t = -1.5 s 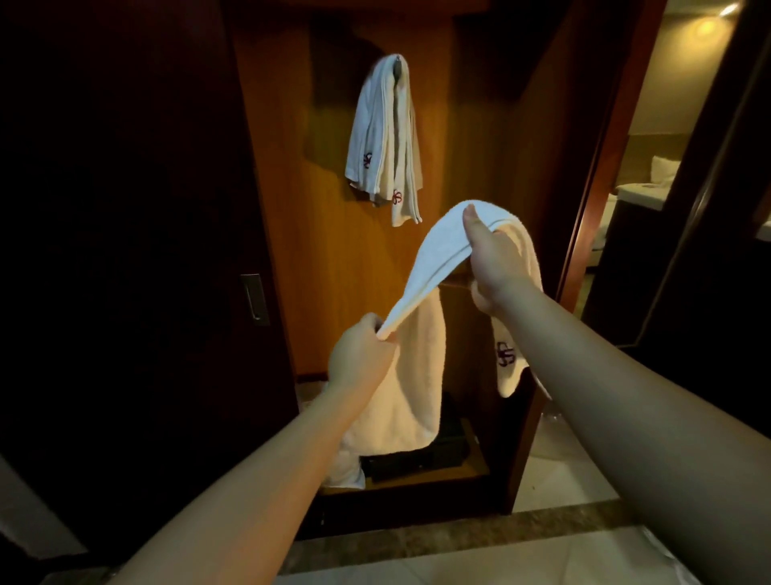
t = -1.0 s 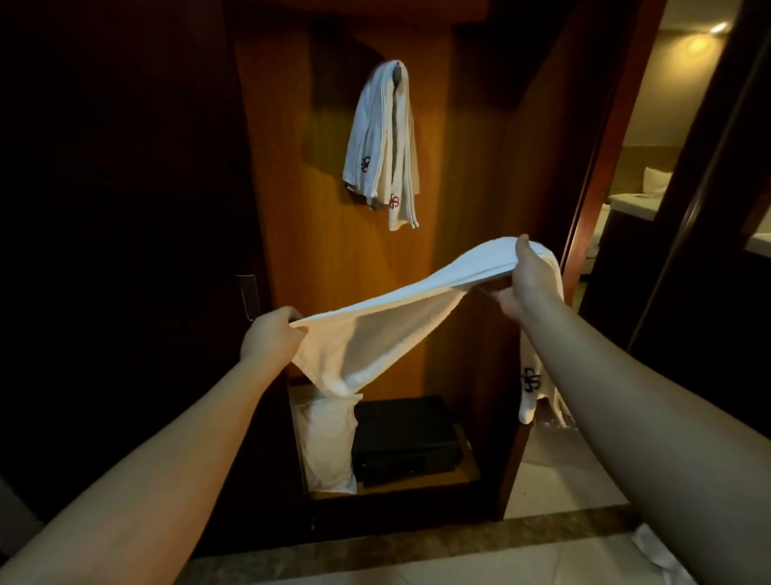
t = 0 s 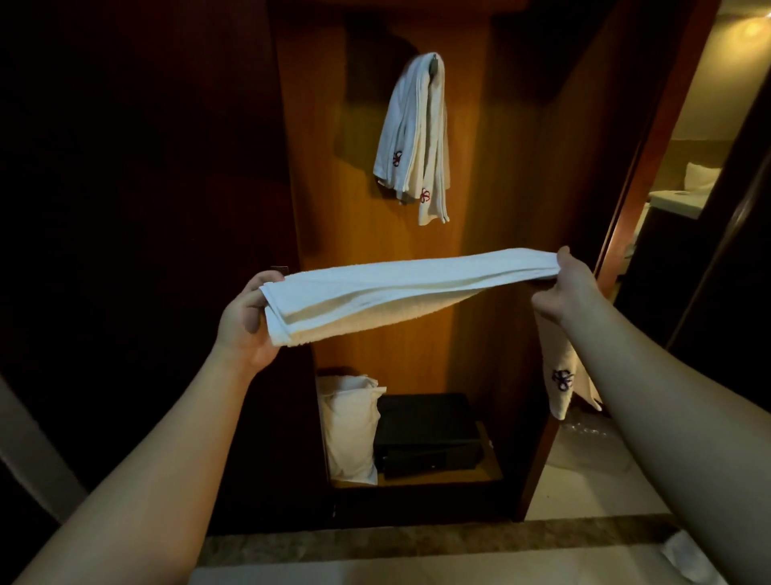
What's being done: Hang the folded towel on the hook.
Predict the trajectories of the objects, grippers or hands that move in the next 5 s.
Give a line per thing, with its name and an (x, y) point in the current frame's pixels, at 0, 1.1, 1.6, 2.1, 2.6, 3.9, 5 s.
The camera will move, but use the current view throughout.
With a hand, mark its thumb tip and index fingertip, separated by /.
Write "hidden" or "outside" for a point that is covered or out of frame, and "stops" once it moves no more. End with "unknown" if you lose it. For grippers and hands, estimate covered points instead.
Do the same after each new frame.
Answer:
white towel with purple flower: (470, 273) (456, 195) (456, 184) (457, 172) (443, 190) (437, 40) (419, 61)
left hand: (279, 294)/(287, 285) (394, 327)/(395, 327) unknown
right hand: (549, 244)/(538, 260) (466, 159)/(451, 191) unknown

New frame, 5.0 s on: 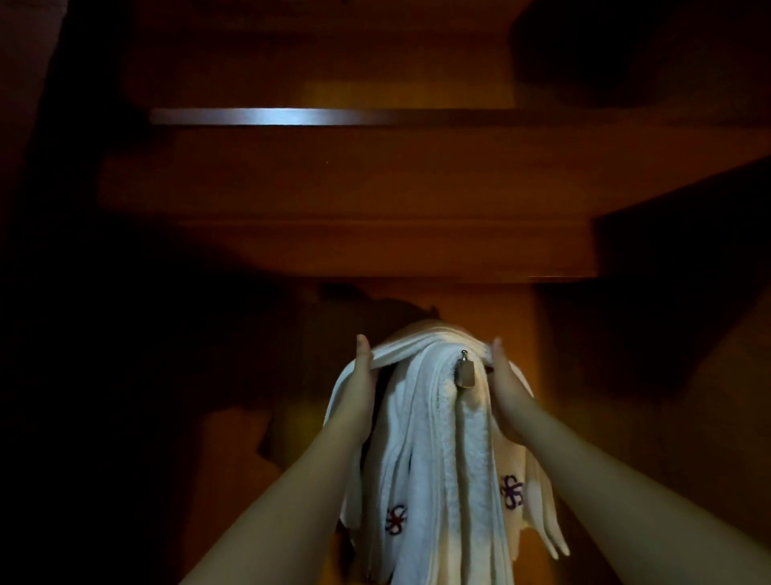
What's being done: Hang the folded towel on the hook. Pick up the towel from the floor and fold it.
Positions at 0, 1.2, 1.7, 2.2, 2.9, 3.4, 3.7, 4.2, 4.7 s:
white towel with purple flower: (428, 338) (424, 344) (426, 341) (385, 398) (385, 398) hidden hidden hidden hidden
left hand: (366, 331)/(405, 350) (399, 389)/(421, 411) (381, 407)/(413, 431) outside unknown

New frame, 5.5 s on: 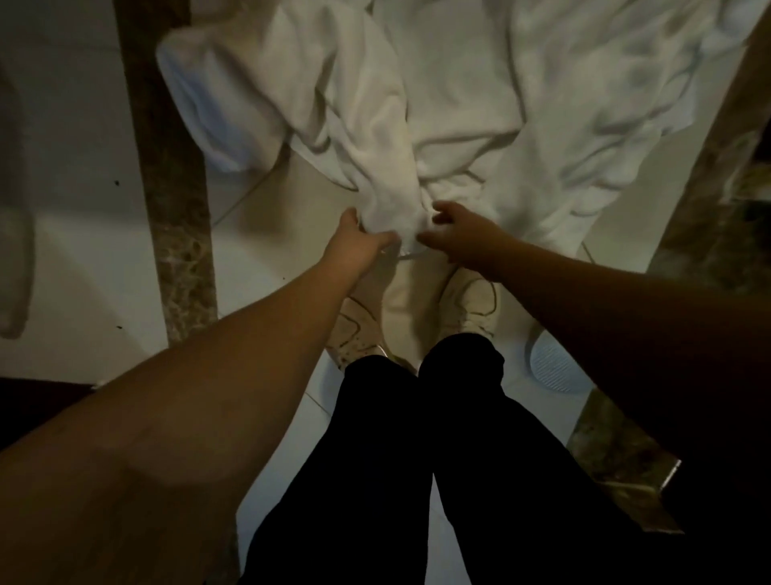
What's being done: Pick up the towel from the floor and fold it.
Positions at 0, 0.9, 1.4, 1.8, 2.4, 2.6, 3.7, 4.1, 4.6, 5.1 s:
white towel with red flower: (343, 109) (256, 66) hidden hidden hidden hidden hidden hidden hidden hidden
left hand: (395, 233)/(364, 216) (391, 169)/(422, 134) unknown
right hand: (412, 235)/(432, 208) (456, 80)/(426, 137) unknown

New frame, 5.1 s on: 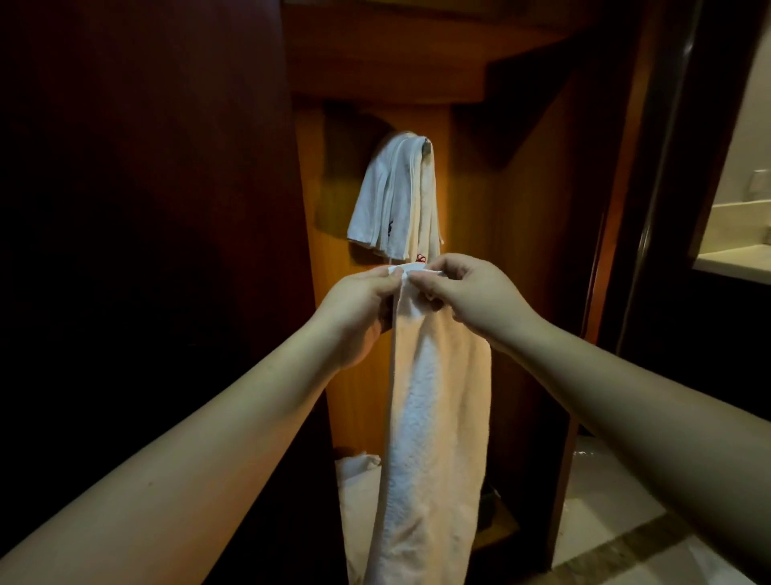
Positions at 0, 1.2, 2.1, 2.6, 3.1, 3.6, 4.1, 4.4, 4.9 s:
white towel with red flower: (431, 434) (454, 440) (555, 442) (576, 460) (557, 460) (525, 509) (538, 531) (551, 537) (546, 500)
left hand: (402, 275)/(425, 273) (417, 291)/(429, 298) (463, 282)/(483, 288) (471, 307)/(500, 314) (487, 333)/(479, 328) (457, 394)/(464, 398) (496, 443)/(509, 434) (525, 443)/(514, 443) (537, 476)/(523, 402)
right hand: (410, 270)/(415, 279) (524, 355)/(522, 344) (618, 288)/(610, 283) (622, 327)/(580, 321) (624, 329)/(577, 329) (559, 386)/(538, 393) (547, 434)/(527, 443) (536, 435)/(509, 437) (538, 415)/(518, 396)

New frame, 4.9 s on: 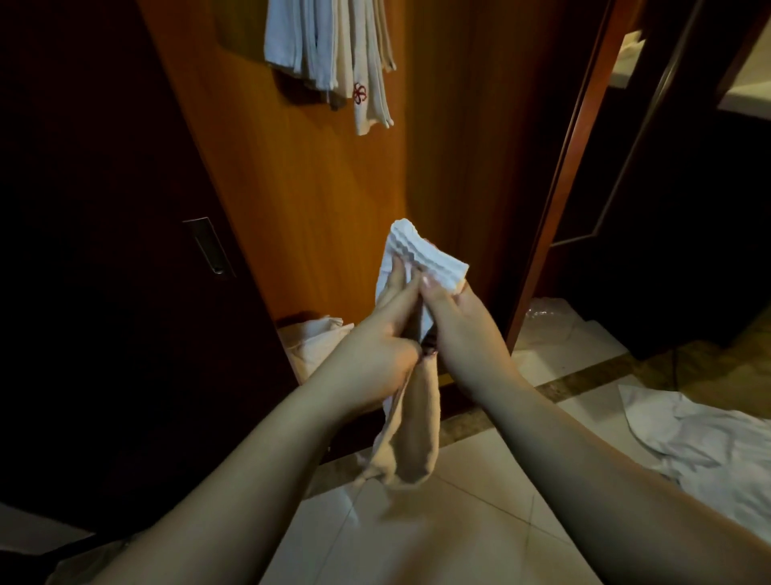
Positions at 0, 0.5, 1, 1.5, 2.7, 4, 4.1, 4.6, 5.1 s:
white towel with red flower: (418, 368) (426, 343) (399, 332) (364, 296) (413, 321) (469, 181) (468, 177) (467, 148) (461, 151)
left hand: (416, 343)/(418, 263) (396, 278)/(392, 284) (367, 195)/(373, 194) (338, 160)/(343, 155) (357, 144)/(346, 154) (475, 287)/(443, 249) (463, 275)/(436, 240) (480, 275)/(446, 275) (404, 266)/(404, 258)
right hand: (420, 279)/(408, 257) (430, 181)/(396, 202) (453, 274)/(405, 285) (385, 339)/(403, 299) (446, 352)/(406, 352) (493, 159)/(466, 182) (490, 150)/(462, 173) (484, 119)/(452, 167) (476, 115)/(458, 151)

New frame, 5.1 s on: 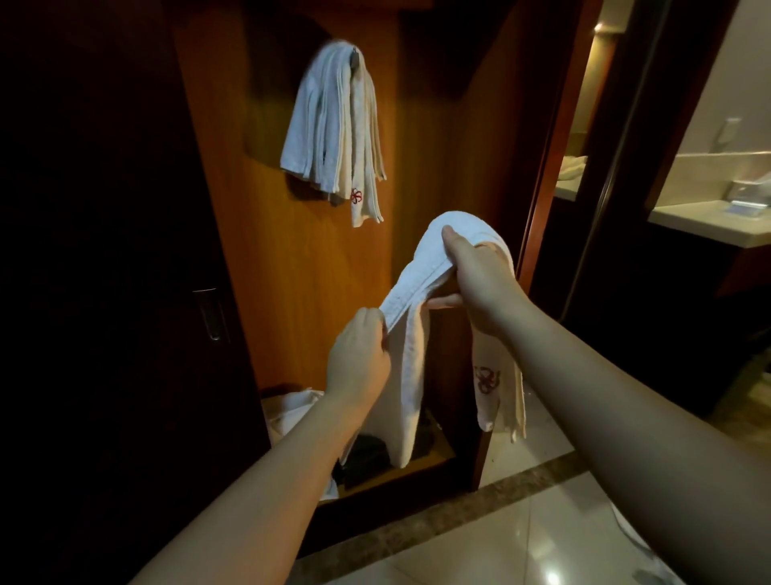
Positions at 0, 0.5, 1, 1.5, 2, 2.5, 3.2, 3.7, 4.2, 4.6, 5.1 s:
white towel with red flower: (434, 251) (412, 229) (414, 159) (390, 149) (355, 83) (342, 28) (354, 36) (346, 42) (338, 52) (336, 51) (327, 69)
left hand: (388, 337)/(388, 330) (445, 306)/(475, 323) (405, 204)/(432, 209) (326, 160)/(330, 169) (287, 87)/(291, 90) (284, 28)/(292, 33) (307, 30)/(313, 42) (298, 71)/(306, 83) (342, 104)/(356, 105) (341, 109)/(355, 110) (347, 193)/(347, 214)
right hand: (443, 228)/(431, 250) (418, 202)/(412, 236) (423, 124)/(401, 172) (456, 133)/(458, 161) (434, 85)/(428, 98) (410, 11)/(419, 43) (400, 29)/(403, 49) (384, 55)/(374, 71) (367, 93)/(347, 97) (363, 91)/(345, 97) (373, 168)/(366, 179)

